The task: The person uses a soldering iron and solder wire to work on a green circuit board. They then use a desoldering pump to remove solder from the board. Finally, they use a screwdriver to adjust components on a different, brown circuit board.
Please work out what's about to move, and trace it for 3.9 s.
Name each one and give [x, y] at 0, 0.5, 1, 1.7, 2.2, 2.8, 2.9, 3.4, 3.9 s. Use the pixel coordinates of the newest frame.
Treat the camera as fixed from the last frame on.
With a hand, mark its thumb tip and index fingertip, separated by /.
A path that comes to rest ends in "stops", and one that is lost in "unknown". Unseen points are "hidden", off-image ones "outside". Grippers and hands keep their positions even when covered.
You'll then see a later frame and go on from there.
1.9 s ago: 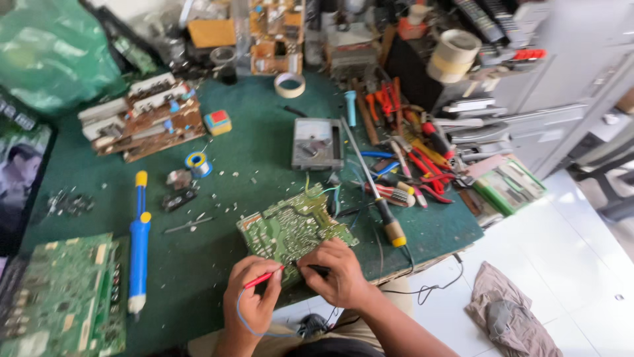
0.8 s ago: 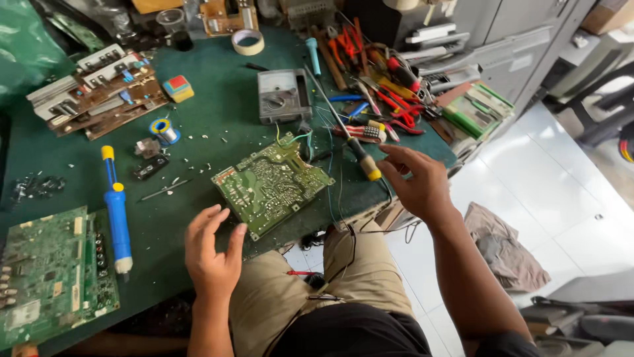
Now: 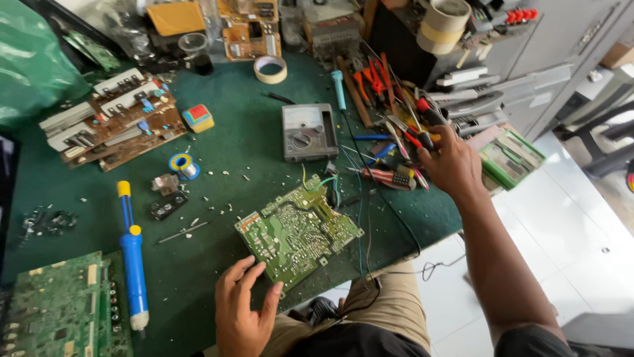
light blue soldering iron: [338, 83] [338, 82] [376, 46] [432, 287] [396, 283] [398, 291] [400, 288] [397, 291] [391, 298]
black and yellow screwdriver: [426, 134] [423, 141] [420, 148] stops
left hand: [278, 291]/[263, 271] [271, 287]/[256, 267] [267, 286]/[253, 268] [243, 324]/[250, 300] [305, 320]/[316, 316] [289, 299]/[274, 276] [268, 304]/[257, 276] [274, 310]/[282, 287] [290, 305]/[305, 296]
right hand: [423, 156]/[432, 137] [330, 95]/[351, 90] [376, 65]/[396, 46] [483, 309]/[450, 270] [420, 278]/[417, 287] [417, 306]/[417, 288] [418, 304]/[419, 284] [411, 307]/[416, 285] [403, 315]/[408, 301]

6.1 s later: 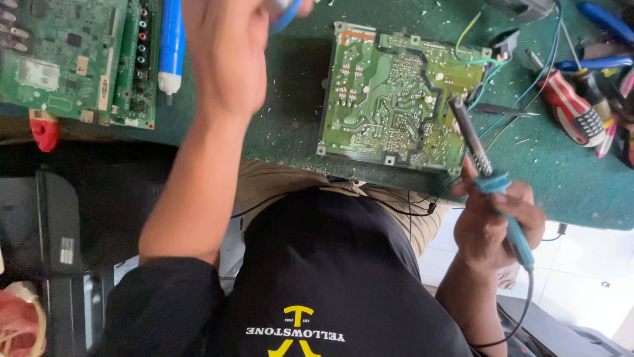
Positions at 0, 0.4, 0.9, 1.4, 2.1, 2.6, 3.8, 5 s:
light blue soldering iron: [494, 188] [428, 215] [473, 197] [464, 203] [441, 193] stops
blue and yellow solder wire spool: [284, 10] [341, 220] [303, 180] [274, 146] [288, 143] [290, 145] [294, 146] [296, 147]
left hand: outside/[286, 11] [375, 231]/[370, 222] [345, 187]/[331, 177] [310, 147]/[296, 141] [318, 143]/[306, 135] stops
right hand: [498, 230]/[497, 206] [391, 252]/[424, 246] [437, 219]/[473, 223] [477, 220]/[483, 210] [453, 208]/[459, 203] [451, 205]/[454, 201] stops

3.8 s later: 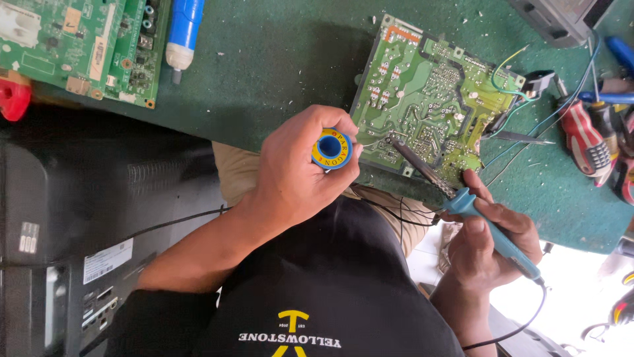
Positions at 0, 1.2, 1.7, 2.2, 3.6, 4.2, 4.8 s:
light blue soldering iron: [466, 205] [466, 205] [466, 204] [466, 204] [470, 194] [465, 190] [461, 186]
blue and yellow solder wire spool: [331, 149] [332, 149] [332, 150] [335, 150] [286, 63] stops
blue and yellow desoldering pump: [184, 28] [184, 28] [184, 28] [184, 28] outside outside [298, 128]
left hand: [356, 151]/[349, 140] [356, 150]/[348, 139] [357, 151]/[349, 140] [358, 152]/[352, 141] outside outside [304, 179]/[331, 144]
right hand: [477, 224]/[477, 215] [474, 223]/[477, 216] [477, 223]/[478, 216] [477, 223]/[478, 217] [467, 210]/[473, 198] [506, 135]/[502, 124] [460, 199]/[459, 188]

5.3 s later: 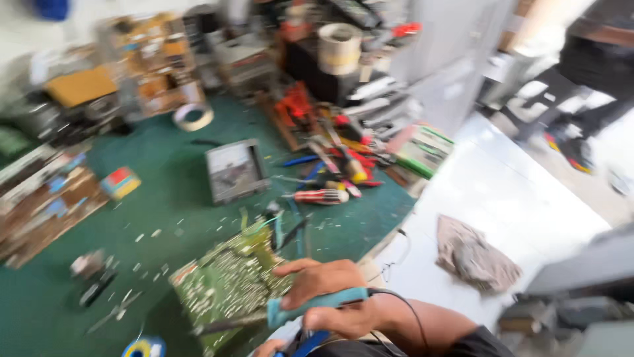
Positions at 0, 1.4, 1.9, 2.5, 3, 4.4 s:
light blue soldering iron: [289, 309] [296, 271] [290, 289] [294, 286] [301, 306] [283, 308]
blue and yellow desoldering pump: [302, 344] [65, 334] outside outside outside outside
left hand: [301, 353]/[308, 330] [15, 327]/[49, 317] outside/[87, 345] [149, 354]/outside outside outside/[104, 339]
right hand: [311, 323]/[287, 311] [309, 273]/[310, 265] [299, 288]/[302, 284] [303, 286]/[306, 282] [312, 306]/[313, 302] [290, 309]/[295, 300]

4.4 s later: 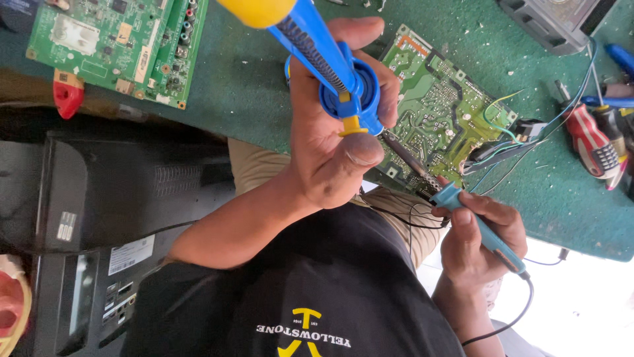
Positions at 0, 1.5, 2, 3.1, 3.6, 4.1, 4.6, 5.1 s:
light blue soldering iron: [452, 200] [451, 201] [451, 200] hidden hidden [488, 133] [610, 232] [469, 205]
blue and yellow desoldering pump: [342, 89] [354, 84] [357, 85] hidden hidden [423, 234] [400, 192] [315, 109]
left hand: [368, 157]/[370, 41] [382, 149]/[379, 45] [385, 152]/[382, 49] unknown

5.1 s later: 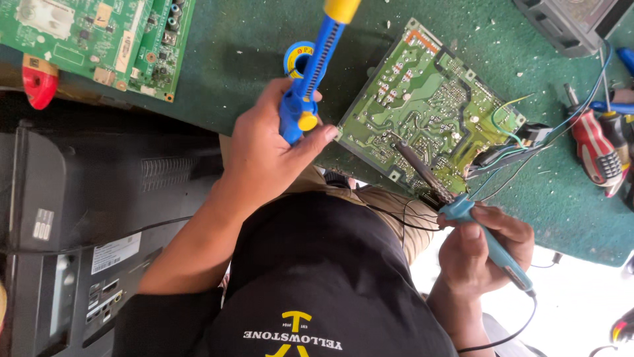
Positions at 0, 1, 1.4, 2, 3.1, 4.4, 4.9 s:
blue and yellow solder wire spool: [301, 60] [301, 60] [301, 60] [307, 83] [351, 187] [329, 151] [262, 57]
blue and yellow desoldering pump: [301, 104] [306, 110] [265, 81] [271, 84] [325, 172] [288, 140] [229, 48]
left hand: [332, 135]/[312, 107] [333, 136]/[319, 110] [304, 103]/[282, 66] [320, 107]/[290, 83] [353, 221]/[339, 174] [331, 184]/[312, 141] [287, 92]/[227, 36]
right hand: [475, 232]/[481, 224] [471, 233]/[480, 227] [468, 233]/[477, 226] [467, 229]/[473, 223] stops

